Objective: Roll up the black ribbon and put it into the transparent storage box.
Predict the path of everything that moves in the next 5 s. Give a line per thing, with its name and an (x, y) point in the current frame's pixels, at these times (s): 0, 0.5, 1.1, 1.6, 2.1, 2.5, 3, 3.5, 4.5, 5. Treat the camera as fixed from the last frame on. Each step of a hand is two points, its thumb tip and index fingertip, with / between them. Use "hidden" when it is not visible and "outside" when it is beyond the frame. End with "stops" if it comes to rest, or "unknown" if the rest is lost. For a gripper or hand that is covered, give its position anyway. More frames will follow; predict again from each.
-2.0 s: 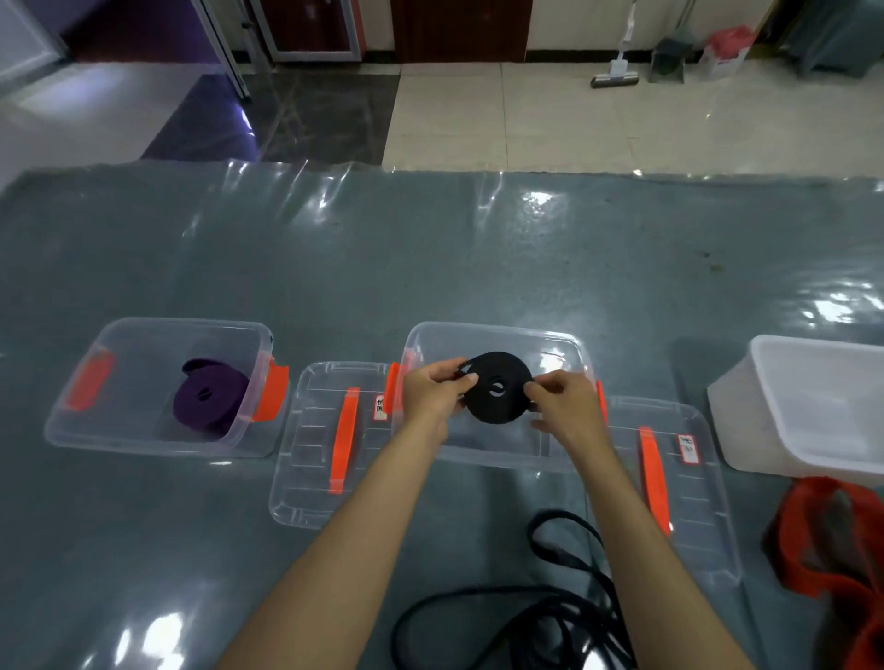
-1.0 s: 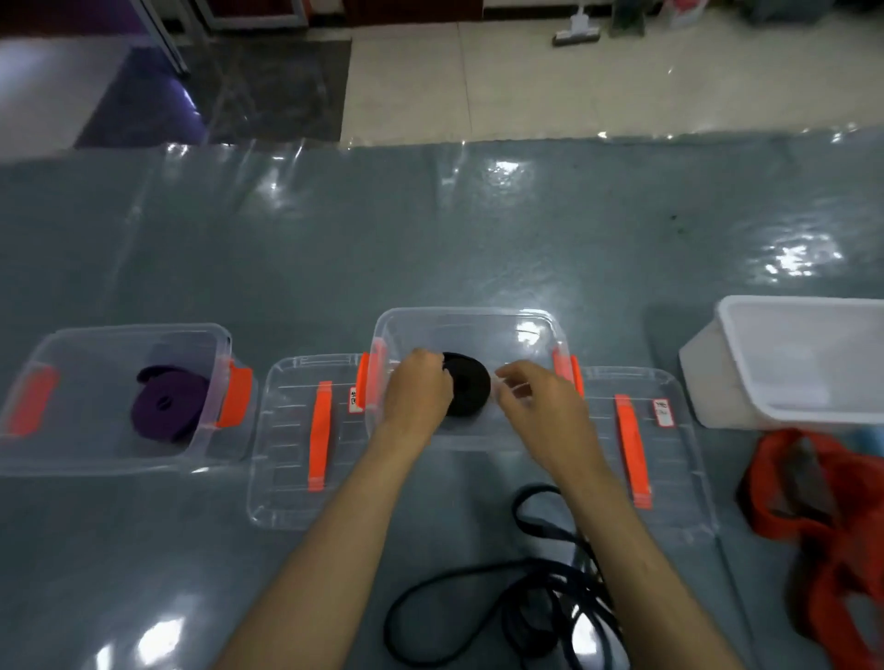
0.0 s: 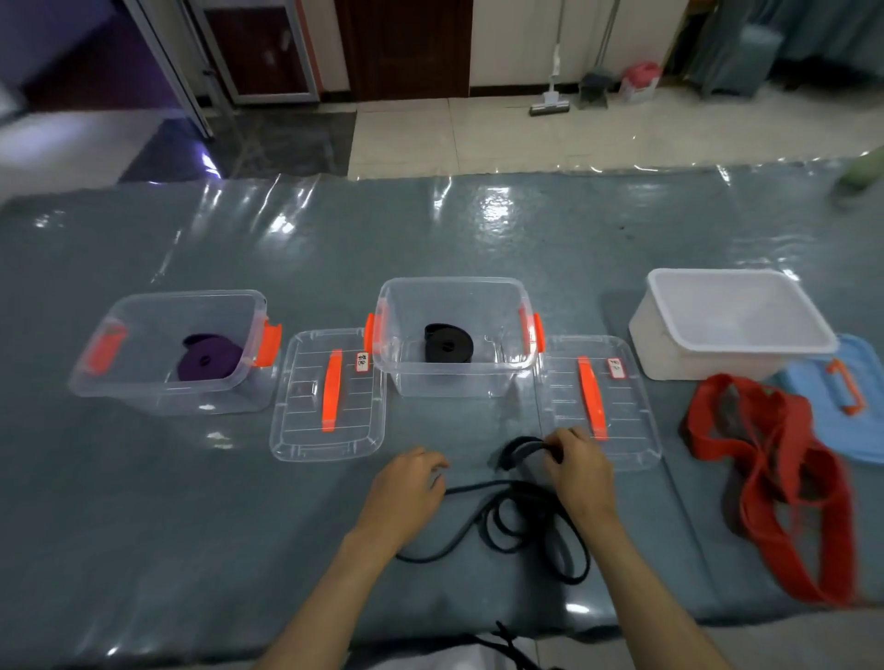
black ribbon: (525, 508) (504, 474) (519, 420) (476, 440) (496, 451) (483, 458) (464, 448) (467, 432) (446, 394) (449, 391)
left hand: (439, 472)/(446, 461) (460, 409)/(466, 391) (386, 243)/(380, 228) (424, 316)/(419, 297) (408, 342)/(409, 337) (473, 391)/(468, 367) (488, 374)/(486, 342) (459, 368)/(465, 351) (443, 299)/(435, 277) (441, 287)/(437, 261)
right hand: (551, 459)/(552, 453) (503, 436)/(508, 424) (535, 267)/(542, 220) (495, 301)/(488, 282) (499, 343)/(504, 339) (511, 368)/(518, 366) (491, 366)/(497, 350) (469, 348)/(478, 331) (458, 283)/(444, 291) (459, 283)/(457, 268)

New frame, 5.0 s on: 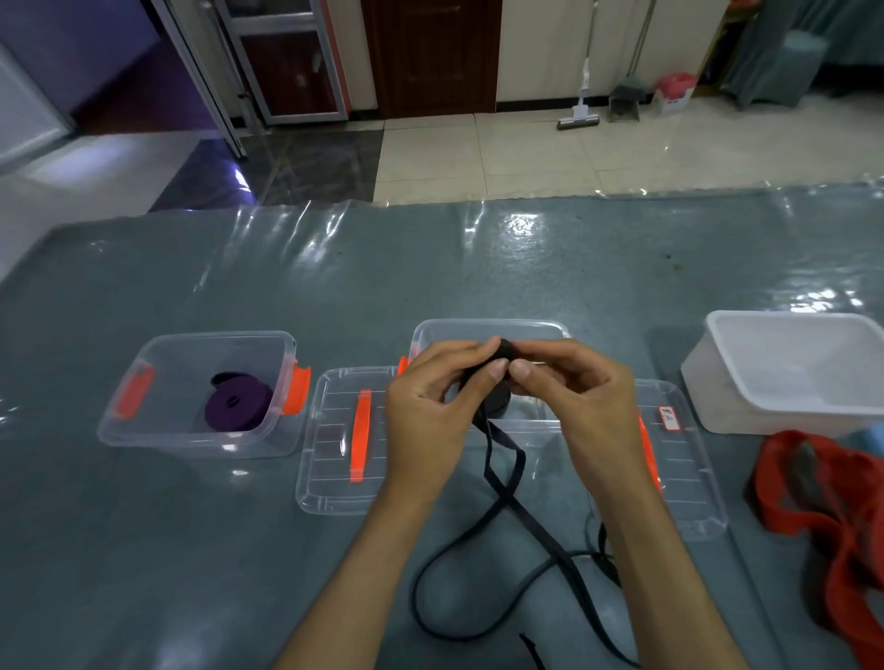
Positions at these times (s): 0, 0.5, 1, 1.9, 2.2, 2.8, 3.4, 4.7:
black ribbon: (500, 477) (527, 520) (517, 579) (544, 604) (555, 584) (562, 471) (567, 442) (524, 385)
left hand: (494, 363)/(491, 335) (526, 402)/(525, 366) (537, 440)/(525, 428) (573, 490)/(585, 482) (570, 484)/(573, 437) (548, 459)/(542, 441) (543, 439)/(539, 403) (506, 387)/(501, 359)
right hand: (517, 362)/(514, 341) (549, 399)/(557, 386) (565, 449)/(576, 431) (598, 488)/(618, 484) (604, 469)/(607, 448) (583, 466)/(597, 439) (577, 440)/(591, 424) (529, 377)/(544, 359)

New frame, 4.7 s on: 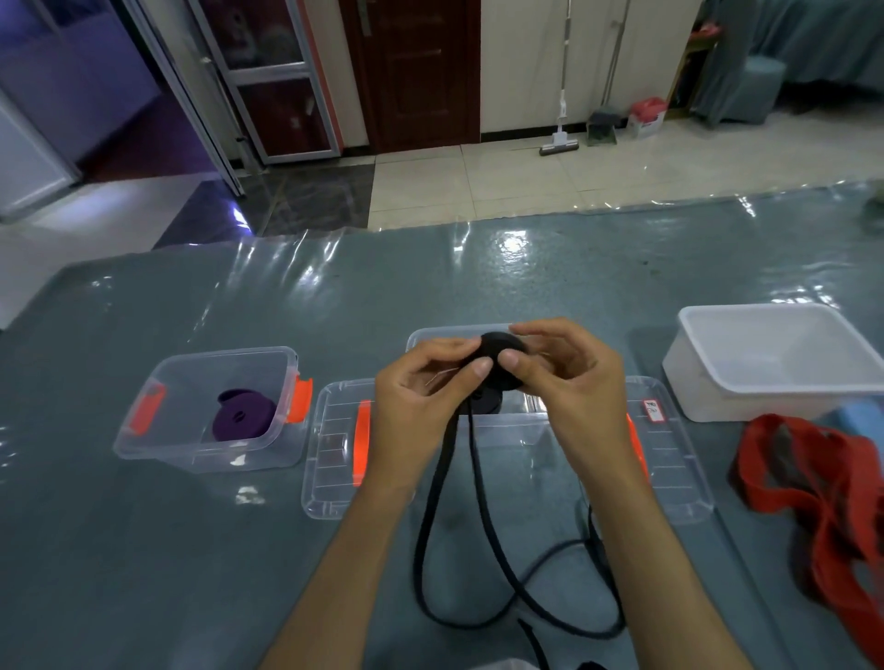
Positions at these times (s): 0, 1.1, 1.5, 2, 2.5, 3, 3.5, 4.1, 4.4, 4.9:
black ribbon: (499, 362) (545, 419) (544, 426) (527, 430) (524, 419) (523, 442) (528, 399) (501, 388) stops
left hand: (483, 366)/(477, 340) (525, 428)/(520, 393) (517, 424)/(517, 398) (511, 422)/(501, 391) (501, 417)/(501, 387) (512, 418)/(507, 395) (502, 402)/(500, 360) (489, 376)/(482, 346) (491, 385)/(477, 357) (488, 380)/(486, 343)
right hand: (503, 355)/(514, 339) (557, 412)/(566, 390) (559, 421)/(572, 406) (546, 422)/(565, 414) (540, 408)/(550, 386) (535, 430)/(564, 423) (539, 388)/(558, 372) (518, 366)/(537, 346) (511, 379)/(525, 361) (516, 380)/(537, 368)

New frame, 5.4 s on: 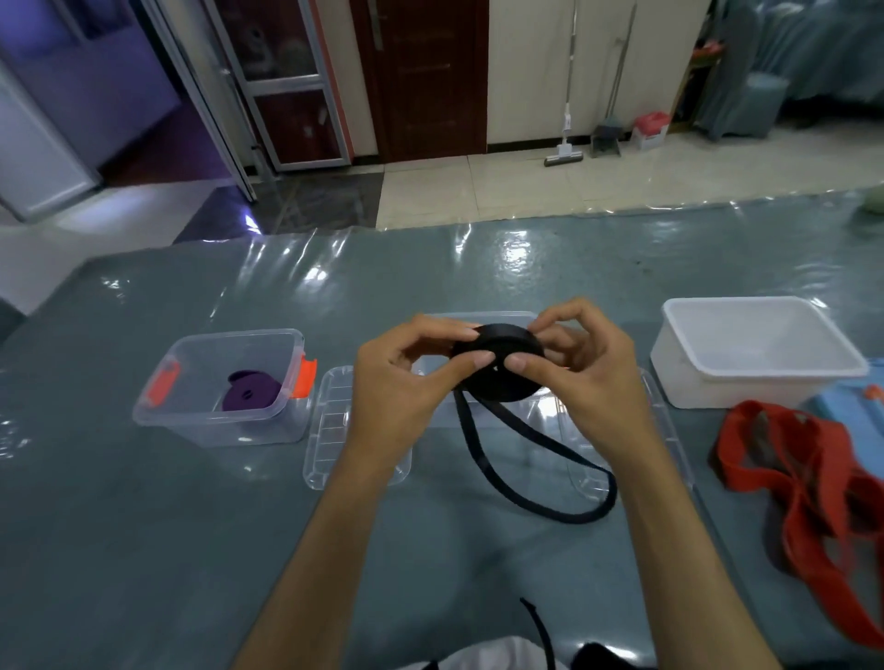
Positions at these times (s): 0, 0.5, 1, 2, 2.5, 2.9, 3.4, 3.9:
black ribbon: (497, 363) (525, 382) (520, 399) (510, 384) (514, 376) (496, 365) stops
left hand: (488, 349)/(474, 322) (511, 366)/(495, 307) (506, 370)/(484, 345) (495, 363)/(490, 336) (491, 362)/(493, 327) (482, 347)/(468, 324) (470, 346)/(466, 330) (479, 345)/(465, 315)
right hand: (509, 355)/(530, 329) (531, 371)/(546, 340) (530, 385)/(537, 338) (522, 382)/(538, 346) (512, 368)/(527, 318) (505, 358)/(518, 316) (502, 349)/(505, 292) (503, 349)/(513, 310)

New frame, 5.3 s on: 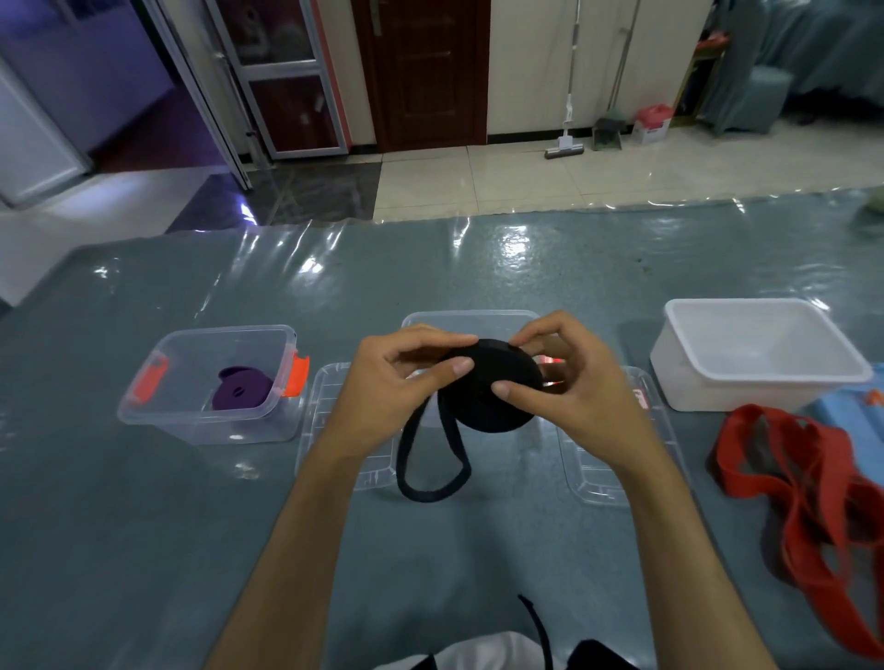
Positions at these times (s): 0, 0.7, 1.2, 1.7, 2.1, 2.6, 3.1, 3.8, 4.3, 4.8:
black ribbon: (490, 385) (513, 391) (506, 402) (505, 396) (492, 374) (474, 377) (509, 365) (549, 383) (527, 426) (493, 418)
left hand: (468, 361)/(473, 333) (476, 385)/(482, 338) (489, 379)/(480, 342) (483, 375)/(480, 348) (465, 360)/(457, 333) (454, 356)/(449, 336) (436, 441)/(432, 424) (431, 426)/(422, 395) (489, 406)/(491, 388) (470, 404)/(459, 379)
right hand: (497, 382)/(514, 342) (526, 385)/(545, 349) (527, 396)/(560, 372) (513, 381)/(526, 345) (509, 345)/(504, 315) (481, 364)/(480, 330) (515, 346)/(520, 314) (562, 367)/(570, 337) (524, 414)/(520, 378) (505, 401)/(518, 382)

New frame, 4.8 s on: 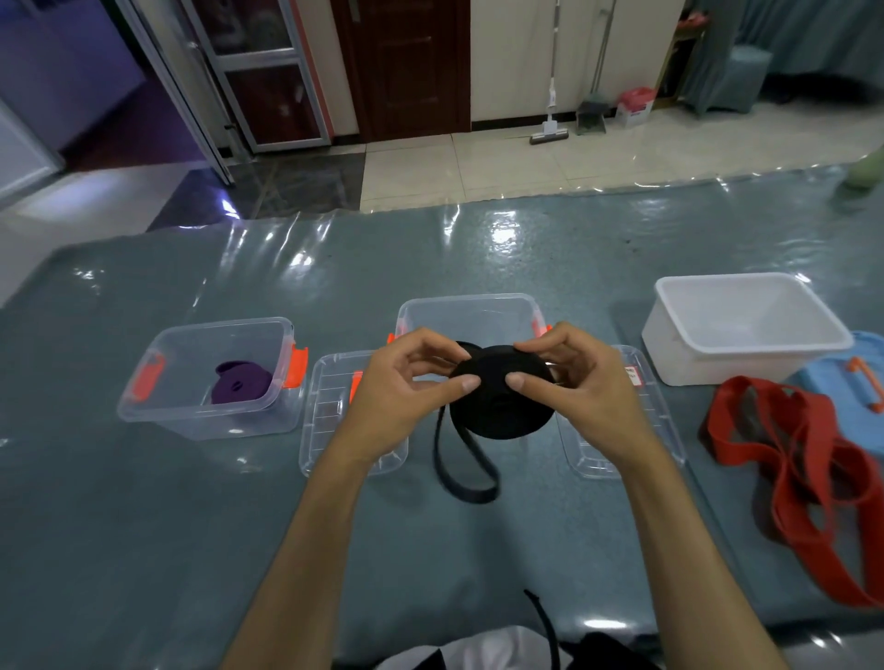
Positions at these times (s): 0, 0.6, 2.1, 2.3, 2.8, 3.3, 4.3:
black ribbon: (500, 392) (510, 397) (516, 430) (516, 410) (500, 348) (482, 331) (468, 353)
left hand: (477, 381)/(466, 356) (481, 388)/(481, 354) (474, 404)/(466, 399) (472, 396)/(472, 380) (463, 361)/(455, 344) (459, 331)/(448, 322) (447, 344)/(442, 341)
right hand: (510, 376)/(522, 357) (520, 377)/(518, 345) (522, 417)/(548, 387) (524, 400)/(548, 374) (508, 342)/(530, 323) (499, 335)/(512, 329) (486, 356)/(491, 358)

